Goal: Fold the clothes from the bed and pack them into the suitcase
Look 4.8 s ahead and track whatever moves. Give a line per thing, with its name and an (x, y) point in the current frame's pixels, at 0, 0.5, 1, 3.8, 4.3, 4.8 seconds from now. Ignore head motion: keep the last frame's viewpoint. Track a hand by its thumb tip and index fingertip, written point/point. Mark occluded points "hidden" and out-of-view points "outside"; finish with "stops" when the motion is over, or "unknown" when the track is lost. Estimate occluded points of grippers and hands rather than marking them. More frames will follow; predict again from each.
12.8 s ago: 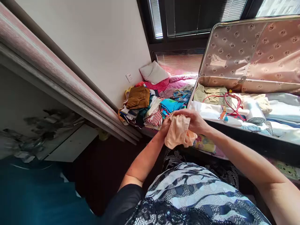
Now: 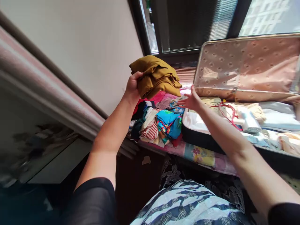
mustard brown garment: (156, 76) (210, 95) (213, 96) (240, 109) stops
turquoise floral garment: (170, 122) (170, 122) (170, 122) (171, 122) (166, 116) (166, 115)
left hand: (144, 74)/(148, 70) (193, 93)/(194, 90) (205, 95)/(204, 91) (180, 137)/(175, 120) unknown
right hand: (186, 84)/(179, 93) (224, 94)/(221, 93) (223, 97)/(222, 94) (175, 110)/(176, 109) (173, 108)/(175, 113) (174, 104)/(176, 108)

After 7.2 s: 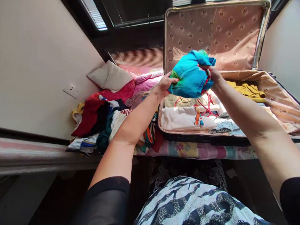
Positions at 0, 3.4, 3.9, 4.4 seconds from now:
turquoise floral garment: (191, 75) (210, 92) stops
red and black knit garment: (92, 117) (64, 111) (123, 112) (198, 113)
left hand: (181, 74)/(181, 72) (63, 117)/(58, 110) unknown
right hand: (196, 65)/(193, 65) (114, 112)/(116, 110) unknown

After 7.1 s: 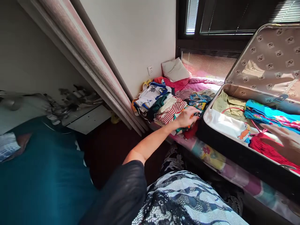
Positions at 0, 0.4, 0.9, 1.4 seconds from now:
left hand: (197, 118)/(201, 117) (174, 114)/(177, 112) (191, 104)/(193, 100) (203, 93)/(202, 94)
right hand: (248, 134)/(242, 122) (202, 106)/(199, 105) (201, 109)/(199, 109) (199, 110)/(197, 111)

